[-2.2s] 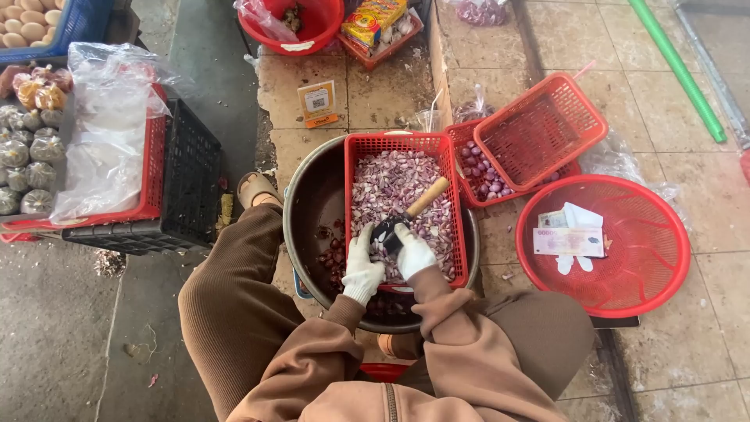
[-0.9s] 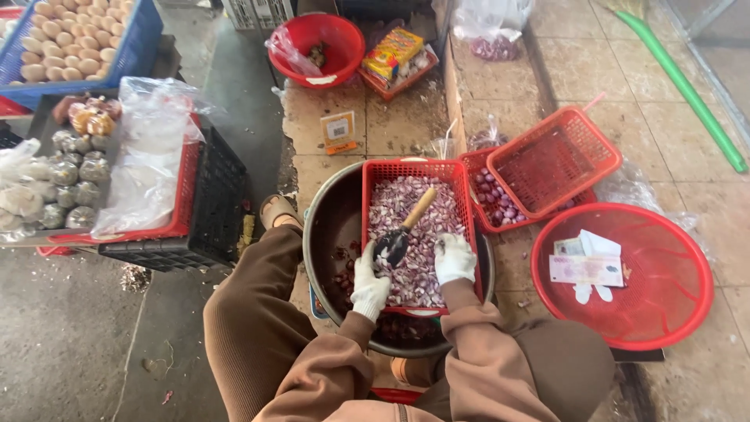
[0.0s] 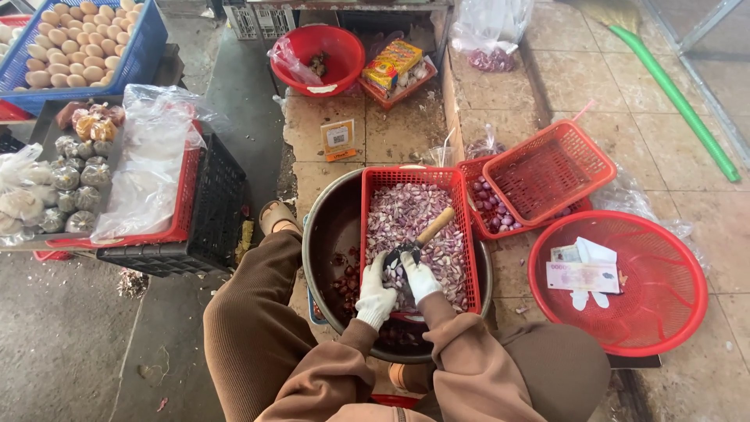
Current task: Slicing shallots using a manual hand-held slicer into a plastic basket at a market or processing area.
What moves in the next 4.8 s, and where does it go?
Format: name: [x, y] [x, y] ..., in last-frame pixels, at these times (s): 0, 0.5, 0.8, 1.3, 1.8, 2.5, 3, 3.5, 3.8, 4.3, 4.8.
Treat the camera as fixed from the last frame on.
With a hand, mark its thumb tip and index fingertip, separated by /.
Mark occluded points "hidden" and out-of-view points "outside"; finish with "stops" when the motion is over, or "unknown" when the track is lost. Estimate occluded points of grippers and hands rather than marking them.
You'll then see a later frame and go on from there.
black slicer with wooden handle: [416, 245] [414, 247] [417, 248] [418, 248] [415, 247] [395, 235] [402, 235] [413, 244] [418, 248] stops
left hand: [391, 282]/[385, 252] [386, 284]/[382, 254] [383, 286]/[385, 253] [383, 283]/[385, 253] [381, 284]/[382, 250] [373, 282]/[364, 248] [376, 282]/[372, 246] [381, 287]/[380, 249] [381, 287]/[385, 252] [388, 270]/[383, 260] [382, 280]/[381, 251]
right hand: [396, 258]/[403, 264] [391, 252]/[402, 264] [390, 252]/[401, 266] [393, 255]/[406, 266] [401, 254]/[408, 270] [422, 241]/[421, 237] [411, 242]/[411, 236] [406, 244]/[404, 255] [407, 236]/[413, 253] [407, 256]/[405, 259] [400, 257]/[400, 279]

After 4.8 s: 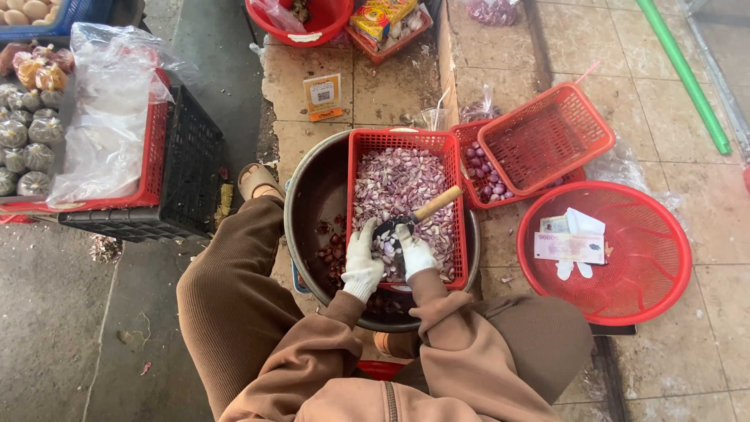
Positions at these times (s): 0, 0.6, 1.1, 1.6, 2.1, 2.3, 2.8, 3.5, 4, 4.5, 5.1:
black slicer with wooden handle: [414, 218] [390, 206] [412, 218] [420, 220] [416, 220] [406, 216] [374, 198] [402, 208] [412, 214] [408, 215] [386, 203]
left hand: [375, 249]/[373, 219] [360, 249]/[352, 215] [385, 258]/[383, 218] [375, 265]/[382, 222] [372, 265]/[378, 222] [376, 234]/[365, 224] [356, 247]/[345, 213] [380, 248]/[374, 215] [372, 256]/[375, 216] [374, 255]/[374, 217] [362, 240]/[350, 214]
right hand: [393, 225]/[393, 247] [424, 218]/[425, 210] [408, 231]/[406, 232] [408, 222]/[403, 243] [405, 233]/[410, 245] [392, 235]/[397, 246] [401, 216]/[398, 210] [393, 238]/[392, 220] [402, 243]/[402, 225] [402, 222]/[400, 237] [409, 231]/[406, 225]

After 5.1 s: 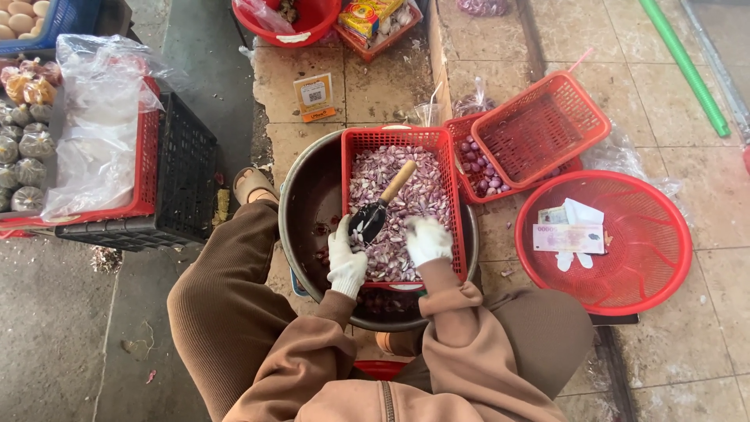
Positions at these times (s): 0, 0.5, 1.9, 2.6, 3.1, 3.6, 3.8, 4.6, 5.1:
black slicer with wooden handle: [382, 204] [383, 203] [403, 215] [374, 199] [399, 208] [406, 217] [410, 219] [387, 203] [389, 203]
left hand: [359, 242]/[347, 216] [359, 252]/[350, 217] [370, 222]/[363, 225] [357, 251]/[345, 217] [373, 245]/[365, 214] [371, 261]/[367, 222] [368, 261]/[369, 222] [357, 241]/[350, 211] [366, 243]/[360, 209]
right hand: [407, 231]/[404, 225] [413, 207]/[410, 204] [396, 245]/[398, 235] [397, 222]/[391, 213] [393, 234]/[395, 227] [402, 222]/[394, 243] [389, 225]/[398, 237] [377, 236]/[386, 251] [388, 232]/[387, 224]

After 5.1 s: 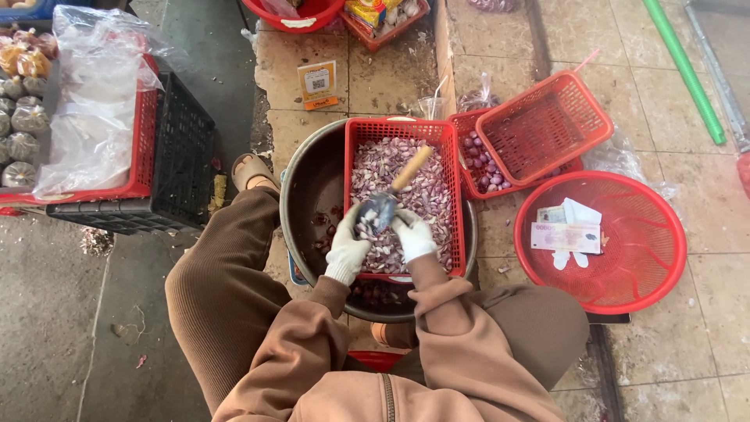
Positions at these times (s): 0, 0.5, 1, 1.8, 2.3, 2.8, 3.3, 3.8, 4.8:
black slicer with wooden handle: [391, 192] [409, 208] [409, 203] [391, 193] [343, 187] [355, 182] [361, 183] [398, 197] [403, 202]
left hand: [368, 232]/[362, 198] [380, 228]/[372, 223] [369, 251]/[368, 206] [382, 240]/[356, 198] [375, 225]/[364, 204] [378, 227]/[353, 203] [381, 227]/[357, 206] [379, 237]/[368, 205] [371, 237]/[366, 202]
right hand: [390, 221]/[389, 213] [397, 211]/[400, 231] [389, 224]/[389, 236] [394, 235]/[390, 224] [387, 217]/[391, 209] [400, 190]/[396, 166] [397, 196]/[401, 191] [400, 204]/[392, 201] [387, 210]/[384, 242]

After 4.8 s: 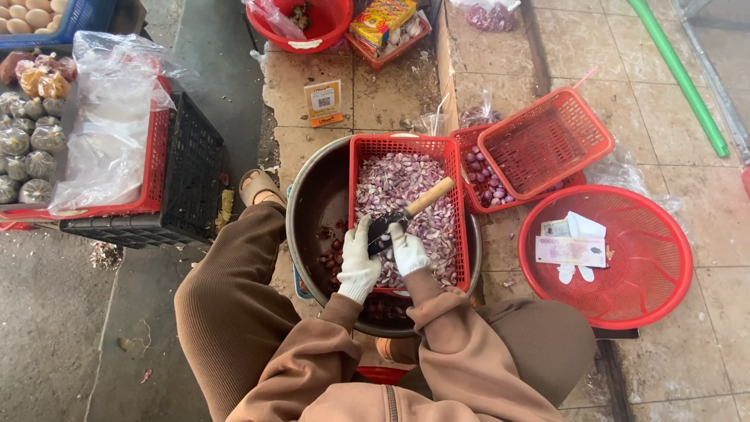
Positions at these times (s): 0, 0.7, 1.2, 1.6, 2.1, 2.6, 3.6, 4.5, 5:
black slicer with wooden handle: [404, 215] [370, 199] [377, 201] [406, 212] [405, 215] [405, 217] [396, 207] [403, 207] [411, 214]
left hand: [373, 250]/[367, 214] [361, 242]/[344, 216] [364, 245]/[349, 216] [381, 253]/[373, 219] [379, 256]/[370, 220] [375, 257]/[372, 221] [370, 252]/[361, 216] [393, 247]/[381, 215] [378, 255]/[377, 219]
right hand: [389, 222]/[386, 254] [436, 197]/[434, 191] [420, 210]/[418, 204] [386, 205]/[388, 212] [387, 216]/[390, 230] [394, 218]/[399, 215] [372, 237]/[386, 239] [388, 222]/[392, 223] [401, 216]/[399, 236]

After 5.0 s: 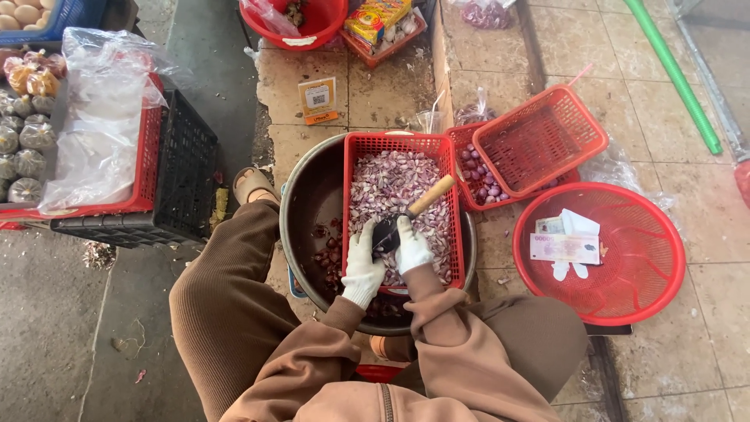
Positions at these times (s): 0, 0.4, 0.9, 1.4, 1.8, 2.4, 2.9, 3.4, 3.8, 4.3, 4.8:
black slicer with wooden handle: [408, 215] [410, 217] [409, 215] [417, 218] [423, 226] [420, 226] [414, 212] [392, 205] [361, 196] [381, 204] [409, 215]
left hand: [375, 256]/[374, 220] [375, 256]/[374, 220] [375, 257]/[373, 219] [387, 260]/[384, 219] [391, 261]/[388, 226] [387, 263]/[384, 226] [375, 260]/[365, 211] [383, 256]/[363, 211] [376, 241]/[354, 218] [394, 248]/[373, 217] [385, 255]/[376, 221]
right hand: [398, 216]/[395, 237] [407, 222]/[398, 233] [391, 222]/[399, 239] [409, 220]/[408, 227] [418, 222]/[419, 226] [414, 219]/[430, 227] [379, 256]/[395, 244] [378, 256]/[384, 249] [421, 217]/[412, 210] [412, 214]/[412, 206] [396, 227]/[402, 217]

